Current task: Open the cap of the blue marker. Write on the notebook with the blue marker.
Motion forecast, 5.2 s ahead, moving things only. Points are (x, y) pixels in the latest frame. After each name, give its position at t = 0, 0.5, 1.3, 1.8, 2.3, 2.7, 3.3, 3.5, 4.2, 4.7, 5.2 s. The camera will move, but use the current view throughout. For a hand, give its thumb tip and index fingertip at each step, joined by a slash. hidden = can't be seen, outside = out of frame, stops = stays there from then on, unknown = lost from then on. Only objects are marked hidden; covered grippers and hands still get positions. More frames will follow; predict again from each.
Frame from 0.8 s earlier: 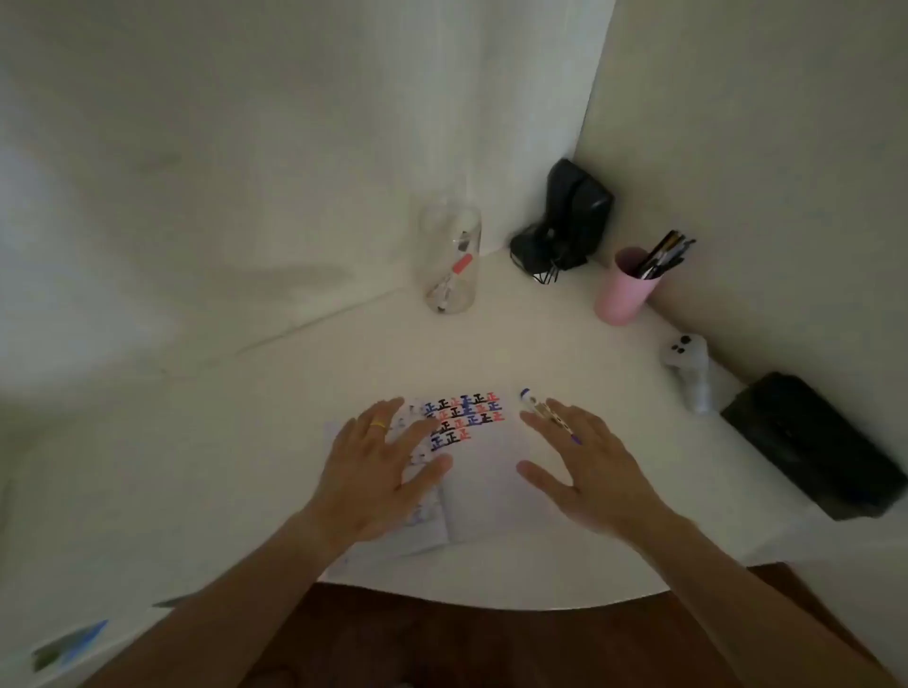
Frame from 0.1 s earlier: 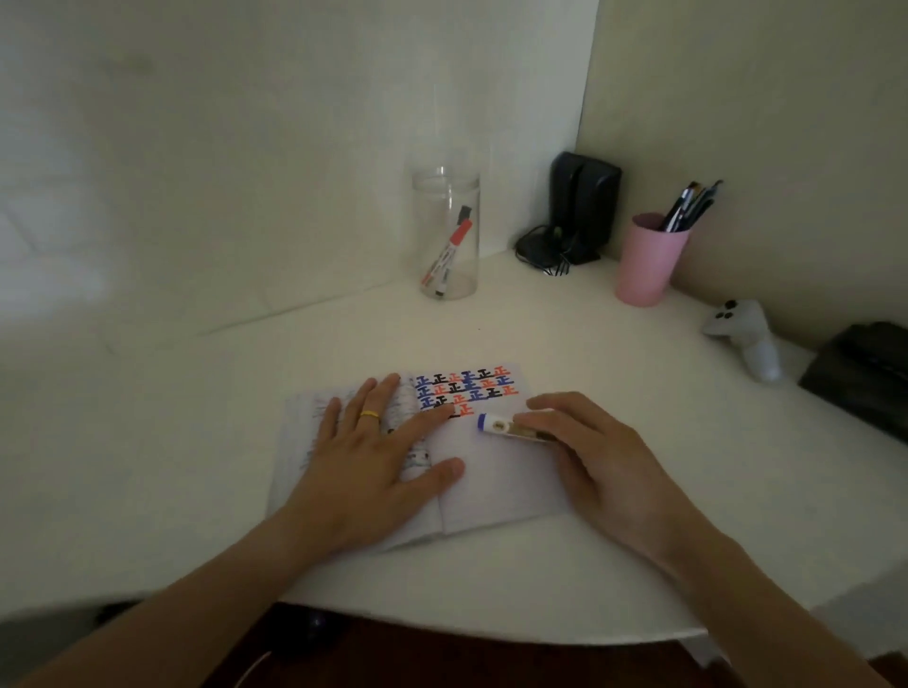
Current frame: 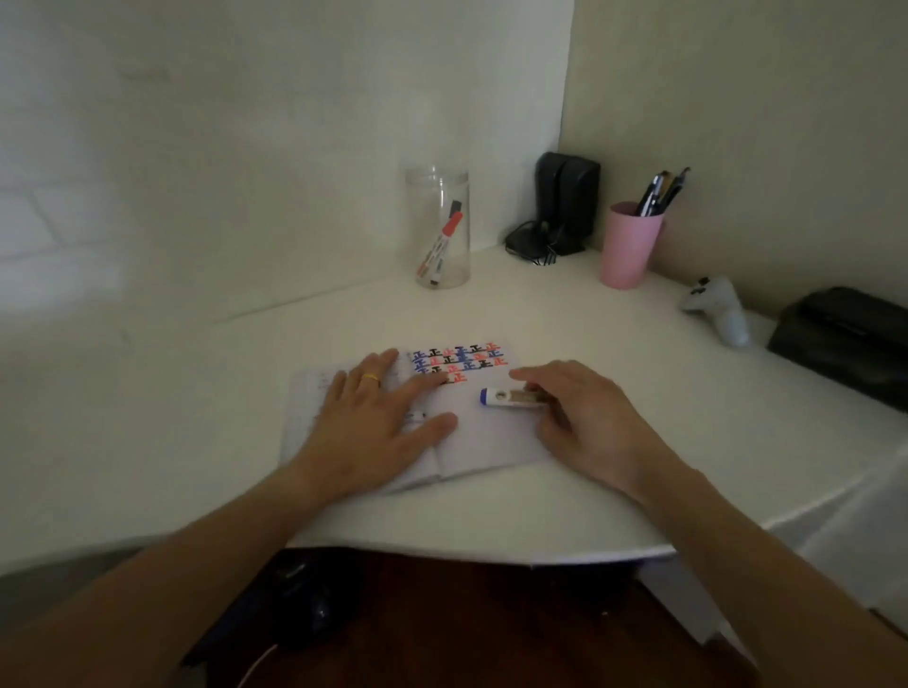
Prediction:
blue marker with white barrel: (522, 400) (499, 446) (485, 326) (478, 293) (469, 297) (472, 295) (538, 282) (520, 284) (520, 334) stops
blue marker cap: hidden hidden hidden (446, 314) (450, 328) (434, 317) (410, 302) (416, 314) (428, 352) stops
left hand: (448, 418)/(440, 373) (442, 466)/(431, 414) (424, 330)/(423, 328) (448, 313)/(444, 305) (440, 293)/(434, 341) (450, 307)/(447, 345) (402, 287)/(392, 332) (422, 314)/(414, 319) (429, 357)/(431, 350) stops
right hand: (550, 421)/(517, 384) (519, 461)/(508, 439) (467, 327)/(467, 320) (477, 287)/(463, 290) (461, 282)/(445, 304) (463, 280)/(449, 308) (527, 269)/(506, 282) (486, 283)/(486, 289) (484, 344)/(481, 343) (482, 355)/(482, 357) (488, 358)/(485, 359)

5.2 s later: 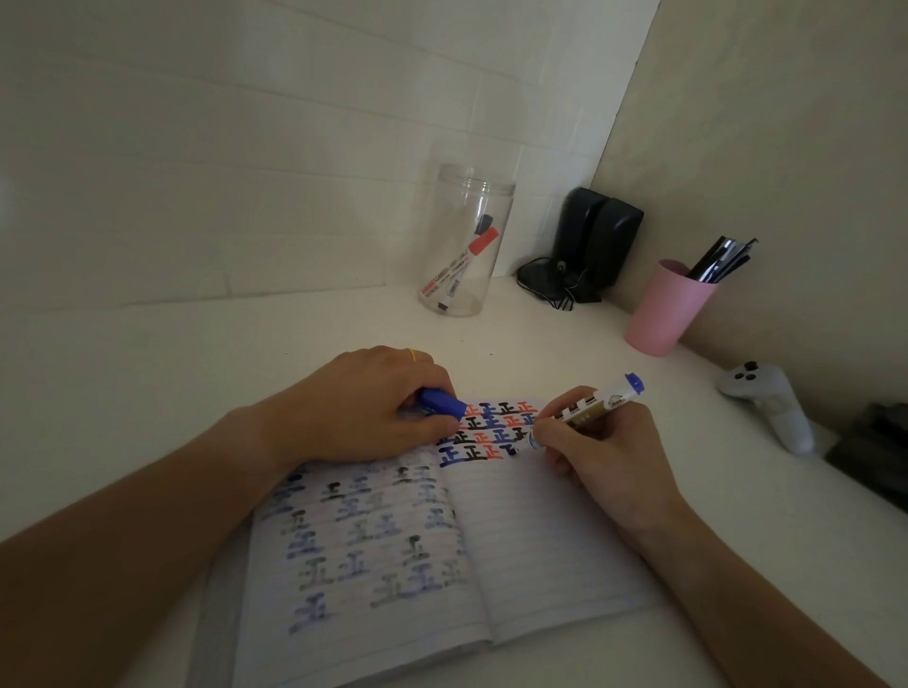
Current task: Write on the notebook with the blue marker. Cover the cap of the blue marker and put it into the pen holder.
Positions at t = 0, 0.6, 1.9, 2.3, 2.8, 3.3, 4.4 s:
blue marker with white barrel: (580, 411) (579, 411) (589, 357) (572, 349) (528, 367) (544, 367) (535, 157)
blue marker cap: (441, 403) (442, 403) (442, 404) (453, 352) (460, 357) (478, 355) (585, 116)
left hand: (461, 421)/(455, 407) (460, 421)/(457, 406) (455, 411)/(458, 405) (448, 366)/(450, 349) (451, 367)/(457, 346) (467, 343)/(474, 360) (406, 320)/(393, 311)
right hand: (537, 429)/(535, 431) (536, 428)/(534, 430) (557, 351)/(547, 343) (562, 344)/(553, 341) (527, 370)/(522, 361) (554, 377)/(534, 357) (538, 163)/(599, 107)

